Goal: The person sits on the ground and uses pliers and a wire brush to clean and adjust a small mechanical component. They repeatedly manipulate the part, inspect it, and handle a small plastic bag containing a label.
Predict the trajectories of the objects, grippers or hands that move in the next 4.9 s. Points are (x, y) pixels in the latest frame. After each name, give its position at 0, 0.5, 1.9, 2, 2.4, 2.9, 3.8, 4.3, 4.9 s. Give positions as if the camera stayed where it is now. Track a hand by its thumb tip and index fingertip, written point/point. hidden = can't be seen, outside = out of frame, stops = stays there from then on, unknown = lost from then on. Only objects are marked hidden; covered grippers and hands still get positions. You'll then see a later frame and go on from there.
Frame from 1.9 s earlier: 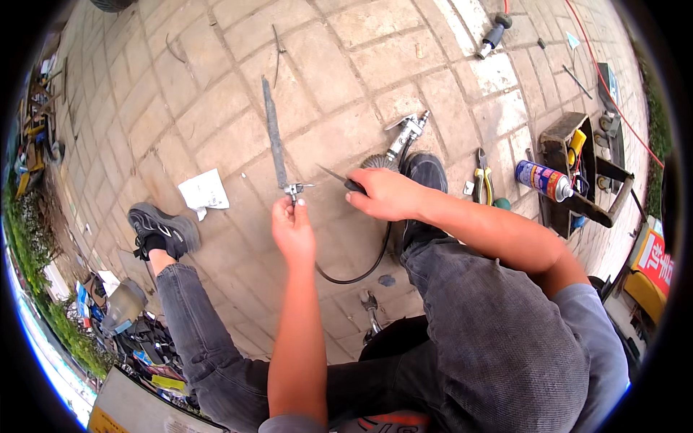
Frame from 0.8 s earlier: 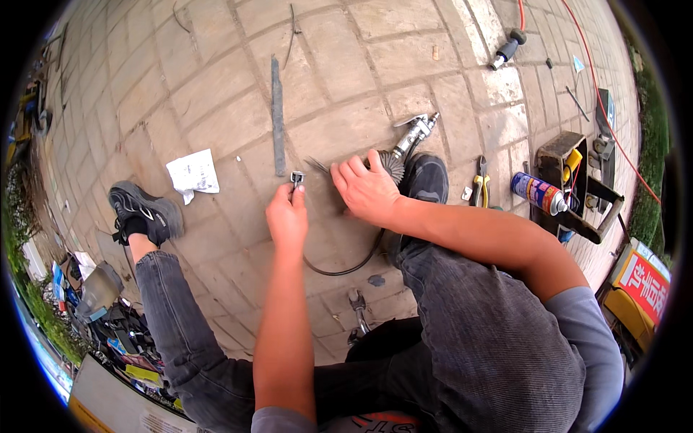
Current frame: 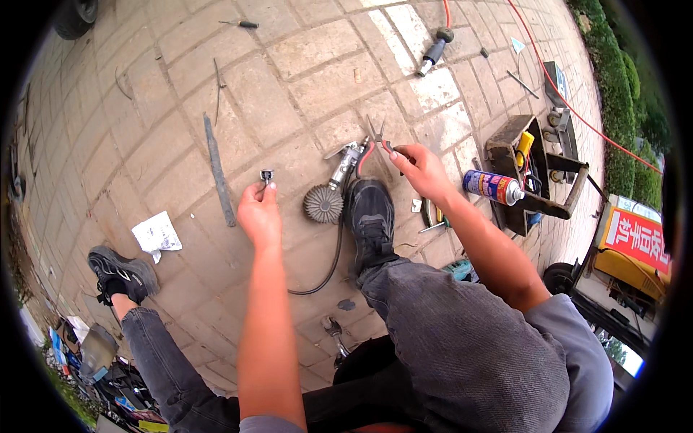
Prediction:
black air hose with metal chuck: (266, 176) (262, 185) (252, 185) (252, 184) (251, 184) (256, 181) (262, 178) (257, 176) (256, 177)
red-handled needle-nose pliers: (377, 142) (373, 149) (365, 134) (364, 134) (360, 128) (304, 206) hidden hidden hidden
left hand: (270, 184)/(264, 185) (269, 191)/(250, 185) (253, 188)/(242, 181) (254, 190)/(246, 180) (250, 190)/(246, 177) (251, 188)/(250, 173) (260, 211)/(255, 199) (259, 217)/(248, 195) (257, 208)/(249, 197)
right hand: (396, 155)/(401, 158) (420, 210)/(435, 190) (357, 144)/(377, 134) (357, 143)/(377, 132) (364, 134)/(376, 128) (293, 204)/(293, 202) (253, 196)/(255, 199) (262, 180)/(266, 168) (263, 177)/(260, 169)

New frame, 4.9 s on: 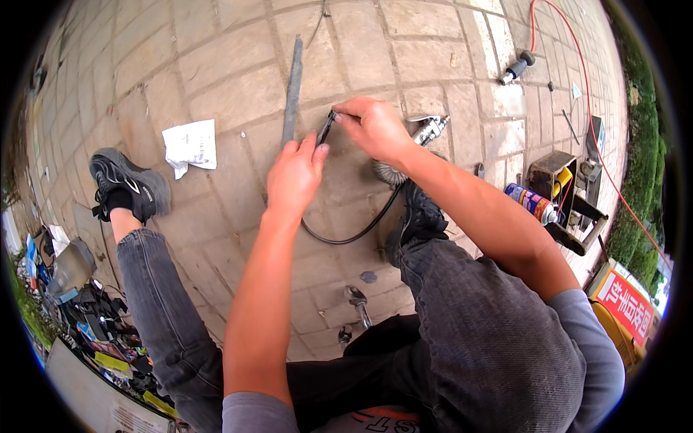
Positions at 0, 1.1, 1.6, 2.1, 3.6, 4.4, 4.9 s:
yellow-handled cutting pliers: (480, 171) hidden hidden hidden (378, 130) (383, 126) (378, 132)
left hand: (322, 148)/(313, 135) (324, 143)/(320, 125) (326, 142)/(323, 123) (324, 146)/(323, 126) stops
right hand: (341, 118)/(339, 109) (344, 120)/(340, 111) (345, 121)/(341, 112) (353, 121)/(351, 114) (376, 149)/(377, 98) (390, 142)/(385, 106) (397, 143)/(390, 108)

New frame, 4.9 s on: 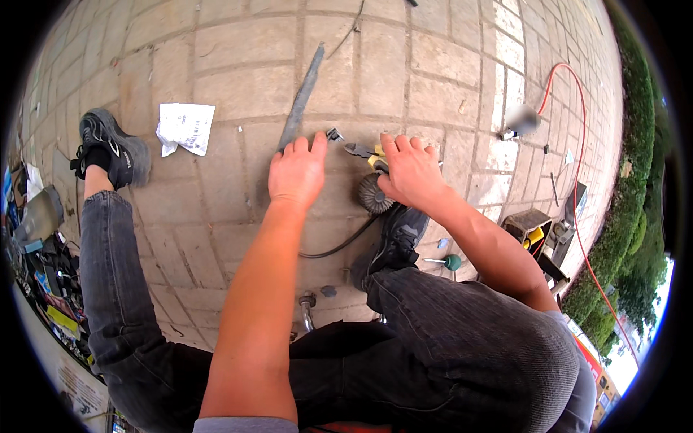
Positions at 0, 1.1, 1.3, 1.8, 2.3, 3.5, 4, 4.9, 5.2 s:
yellow-handled cutting pliers: (371, 156) (378, 153) (353, 131) (354, 143) (379, 172) (358, 139) (365, 155) (375, 169) (401, 155)
right hand: (388, 173)/(391, 138) (365, 165)/(381, 116) (362, 162)/(373, 114) (358, 162)/(364, 116) (390, 191)/(395, 165) (397, 159)/(401, 145) (391, 157)/(395, 144) (345, 163)/(352, 148) (358, 192)/(361, 149)

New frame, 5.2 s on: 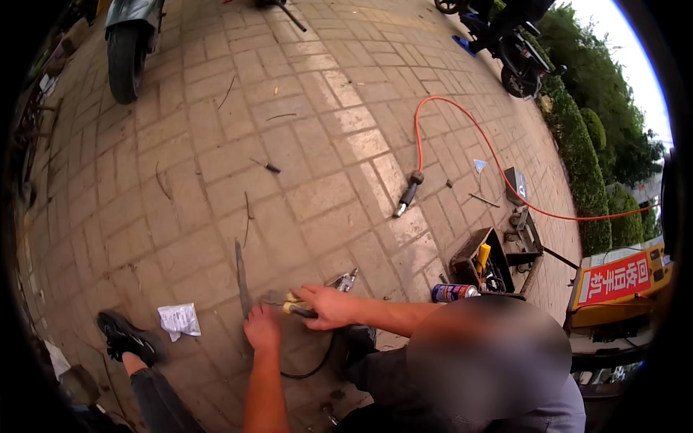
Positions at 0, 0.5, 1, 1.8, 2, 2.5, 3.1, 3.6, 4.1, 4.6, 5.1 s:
black air hose with metal chuck: (274, 295) (276, 295) (277, 292) (275, 292) (277, 292) (273, 289) (273, 290) (276, 292) (299, 319) (321, 381) outside
yellow-handled cutting pliers: (290, 305) (286, 307) (282, 308) (317, 294) (287, 287) (284, 282) (336, 262) stops
left hand: (268, 311)/(262, 300) (272, 313)/(267, 307) (270, 312)/(264, 301) (272, 309)/(264, 298) (272, 308)/(264, 297) (271, 313)/(264, 299) (271, 310)/(263, 299) (271, 311)/(264, 300) (278, 313)/(273, 306) (318, 385)/(316, 367) outside
right hand: (308, 323)/(295, 295) (294, 319)/(294, 296) (288, 319)/(286, 301) (331, 297)/(331, 280) (303, 293)/(307, 275) (297, 289)/(300, 271) (303, 287)/(287, 274) (283, 297)/(270, 288) (306, 324)/(291, 314) (334, 384)/(306, 381) outside

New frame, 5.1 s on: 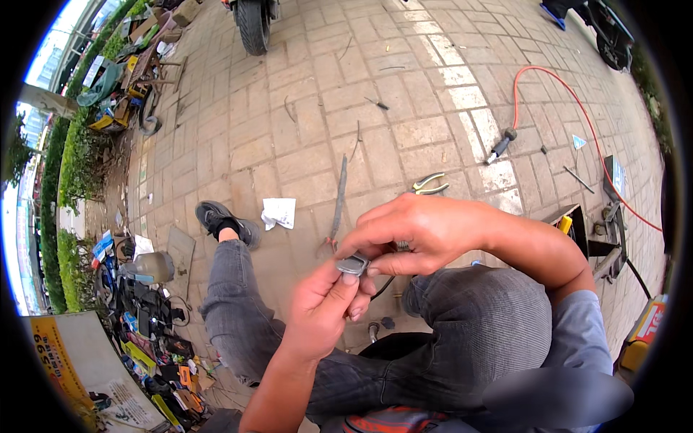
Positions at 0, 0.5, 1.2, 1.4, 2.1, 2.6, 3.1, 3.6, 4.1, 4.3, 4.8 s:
black air hose with metal chuck: (352, 265) (365, 297) (396, 276) (386, 274) (387, 298) (380, 298) (385, 308) (381, 313) (374, 300) (374, 292) (341, 273)
left hand: (349, 278)/(366, 266) (367, 311)/(353, 266) (396, 287)/(388, 251) (392, 282)/(394, 256) (390, 306)/(405, 305) (396, 311)/(398, 313) (407, 301)/(392, 287) (407, 303)/(388, 286) (403, 300)/(388, 277) (384, 302)/(391, 270) (306, 253)/(344, 263)
right hand: (380, 273)/(349, 256) (408, 310)/(380, 271) (415, 294)/(424, 288) (404, 287)/(414, 281) (382, 312)/(362, 297) (374, 302)/(361, 302) (373, 293)/(361, 303) (372, 305)/(356, 311) (371, 303)/(349, 294) (371, 297)/(349, 281) (389, 254)/(382, 243)

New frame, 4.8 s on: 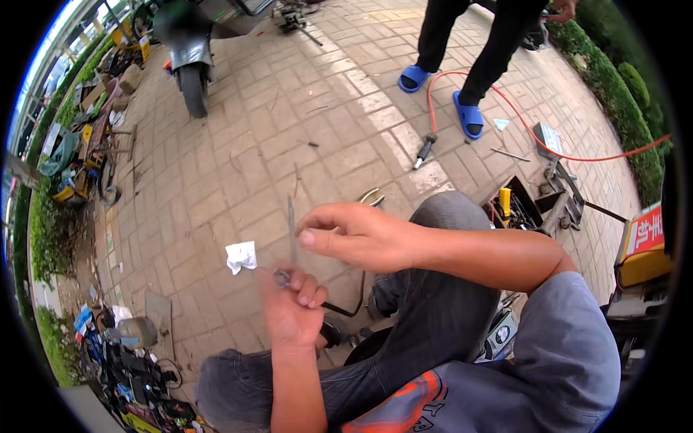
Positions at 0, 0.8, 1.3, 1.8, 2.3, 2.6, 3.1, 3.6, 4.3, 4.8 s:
black air hose with metal chuck: (284, 278) (296, 274) (302, 272) (313, 268) (282, 274) (261, 299) (269, 292) (273, 295) (262, 292) (261, 296)
red-handled needle-nose pliers: (289, 280) (289, 280) (289, 280) (289, 280) (289, 280) (289, 280) (289, 280) (289, 280) (291, 283) (311, 249)
yellow-handled cutting pliers: (370, 198) (370, 198) (370, 198) (370, 198) (370, 198) (370, 198) (350, 210) (345, 194) (327, 192) (327, 192)
small brass valve stem: hidden hidden hidden hidden (472, 159) (445, 163) (438, 154) (438, 154) hidden hidden
left hand: (253, 268)/(284, 271) (244, 267)/(252, 278) (281, 258)/(306, 265) (291, 254)/(317, 257) (272, 262)/(284, 254) (250, 287)/(263, 277) (261, 281)/(272, 269) (261, 281)/(275, 278) (252, 279)/(261, 273) (243, 284)/(257, 282)
right hand: (303, 241)/(303, 242) (532, 232)/(531, 229) (545, 222)/(544, 224) (551, 220)/(549, 220) (478, 155)/(476, 157) (454, 156)/(453, 158) (376, 211)/(357, 200) (368, 212)/(361, 201) (303, 289)/(307, 288) (325, 258)/(329, 258)

